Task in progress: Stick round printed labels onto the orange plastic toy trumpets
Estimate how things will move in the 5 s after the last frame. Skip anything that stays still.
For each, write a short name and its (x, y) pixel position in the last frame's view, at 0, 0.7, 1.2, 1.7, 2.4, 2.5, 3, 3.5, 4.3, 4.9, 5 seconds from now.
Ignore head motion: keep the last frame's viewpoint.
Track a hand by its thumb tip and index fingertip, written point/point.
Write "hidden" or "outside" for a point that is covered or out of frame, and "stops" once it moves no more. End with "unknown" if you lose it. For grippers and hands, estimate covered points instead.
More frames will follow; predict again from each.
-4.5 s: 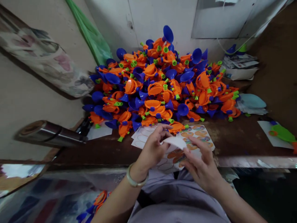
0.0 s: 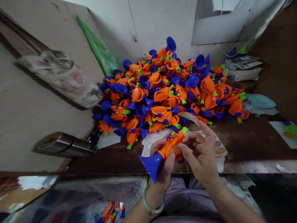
orange toy trumpet with blue bell: hidden (170, 148) (187, 130) (180, 145) (181, 149) (181, 149) (181, 147) (181, 145) (131, 152) (113, 162) (113, 162)
oval orange sticker: (175, 150) (177, 149) (189, 133) hidden hidden hidden hidden hidden hidden (113, 163) (113, 163)
oval multicolored sticker: (188, 117) (191, 117) (206, 110) (185, 148) (183, 151) (183, 151) (183, 150) (181, 150) (136, 151) hidden hidden
right hand: (181, 144)/(196, 124) (182, 138)/(183, 138) (188, 133)/(205, 118) (192, 146)/(193, 141) (187, 142)/(191, 144) (187, 143)/(191, 144) (186, 142)/(190, 144) (186, 140)/(188, 142) (184, 140)/(185, 133) (170, 152)/(172, 140) (171, 150)/(171, 139)

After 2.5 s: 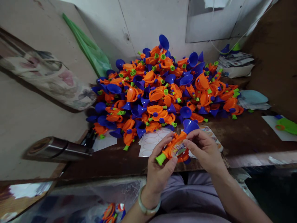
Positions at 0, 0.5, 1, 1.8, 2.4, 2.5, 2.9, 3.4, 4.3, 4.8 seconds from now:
orange toy trumpet with blue bell: (176, 147) (175, 145) (175, 143) (127, 153) (109, 164) stops
nearly empty sticker sheet: (150, 144) (150, 144) (150, 144) (150, 144) (150, 144) (150, 144) (155, 146) (155, 161) (161, 168) (160, 158)
oval multicolored sticker: (178, 149) (178, 148) (176, 148) (132, 152) hidden hidden hidden hidden hidden hidden
oval orange sticker: hidden hidden hidden (163, 154) (163, 154) (163, 154) (163, 154) (166, 157) (174, 167) (169, 168)
oval multicolored sticker: hidden hidden hidden (163, 147) (163, 147) (163, 147) (164, 146) (166, 155) (179, 149) (176, 182)
left hand: (177, 158)/(171, 140) (174, 152)/(171, 140) (174, 153)/(170, 142) (134, 162)/(129, 155) (155, 157)/(152, 146) (156, 155)/(154, 145) (156, 152)/(154, 142) (163, 148)/(163, 142) (156, 144)/(155, 140) (156, 135)/(157, 134)
right hand: (182, 141)/(186, 141) (181, 140)/(185, 141) (181, 138)/(183, 140) (180, 138)/(182, 131) (168, 150)/(169, 139) (168, 149)/(168, 137) (168, 149)/(164, 141) (177, 157)/(166, 157) (183, 159)/(179, 150) (185, 183)/(174, 186)

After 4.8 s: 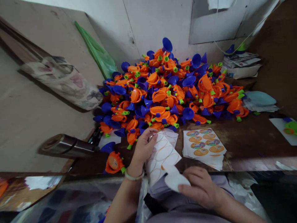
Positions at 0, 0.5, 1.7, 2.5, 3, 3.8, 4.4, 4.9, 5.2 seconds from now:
orange toy trumpet with blue bell: (171, 120) (171, 120) (168, 152) (168, 152) (167, 151) (167, 152) (168, 153) (177, 144) (174, 146)
nearly empty sticker sheet: (161, 158) (158, 147) (149, 144) stops
oval orange sticker: (170, 168) hidden (178, 147) (173, 153) (173, 152) (175, 152) (174, 154) (182, 148) hidden
oval multicolored sticker: (177, 182) (181, 112) (203, 115) (195, 121) (194, 120) (198, 119) (198, 124) (214, 118) (198, 132)
left hand: (158, 135)/(159, 134) (174, 151)/(173, 145) (173, 162)/(165, 140) (173, 157)/(166, 140) (172, 155)/(166, 139) (172, 157)/(165, 142) (170, 158)/(162, 143) (182, 154)/(182, 145) (183, 165)/(175, 141)
right hand: (185, 184)/(174, 186) (175, 128)/(183, 115) (186, 142)/(211, 117) (181, 146)/(203, 122) (181, 146)/(203, 121) (184, 144)/(206, 124) (185, 139)/(206, 128) (191, 137)/(221, 125) unknown

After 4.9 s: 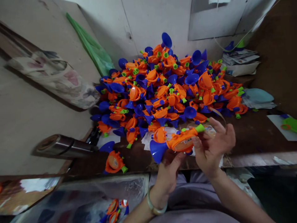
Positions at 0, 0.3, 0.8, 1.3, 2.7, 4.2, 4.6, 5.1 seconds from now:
orange toy trumpet with blue bell: (179, 142) (177, 144) (173, 149) (173, 149) (147, 153) (132, 156) stops
sheet of oval printed stickers: (204, 140) (204, 140) (204, 140) (204, 140) (203, 140) (194, 145) (189, 160) (188, 160)
oval multicolored sticker: (218, 115) (202, 130) (177, 153) (175, 153) (147, 154) (132, 155) stops
left hand: (184, 152)/(184, 142) (185, 163)/(177, 139) (175, 161)/(169, 138) (178, 161)/(171, 137) (145, 160)/(139, 151) (191, 148)/(187, 141) (181, 160)/(186, 151) (187, 159)/(187, 159)

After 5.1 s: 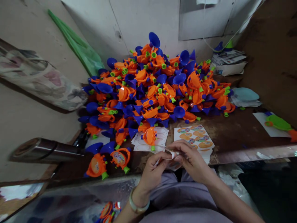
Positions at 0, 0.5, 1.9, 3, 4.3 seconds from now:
sheet of oval printed stickers: (173, 160) (173, 155) (172, 153) (170, 151) (189, 137)
left hand: (171, 159)/(173, 158) (172, 164)/(174, 153) (169, 154)/(175, 154) (162, 141)/(161, 149) (186, 139)/(183, 139)
right hand: (174, 154)/(169, 153) (180, 151)/(173, 149) (172, 150)/(171, 149) (172, 181)/(168, 186) (187, 141)/(189, 134)

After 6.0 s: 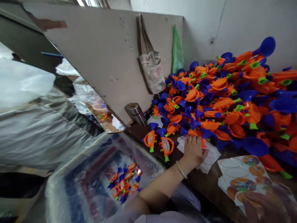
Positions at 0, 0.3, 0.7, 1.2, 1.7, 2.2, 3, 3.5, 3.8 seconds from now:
orange toy trumpet with blue bell: (196, 135) (200, 144) (214, 163) (219, 170) (221, 173) (222, 174) (218, 173) (214, 170) (228, 166)
oval orange sticker: hidden (244, 184) (237, 179) (229, 181) (231, 182) (234, 184) (232, 183) (227, 176) (231, 173)
oval multicolored sticker: hidden (296, 182) (289, 167) (285, 166) (292, 169) (289, 172) outside outside outside
left hand: (208, 151)/(204, 139) (209, 151)/(202, 143) (208, 151)/(208, 149) (231, 191)/(214, 167) (230, 188)/(215, 169) (229, 186)/(216, 170) (225, 184)/(216, 174) (217, 176)/(208, 167) (221, 166)/(217, 159)

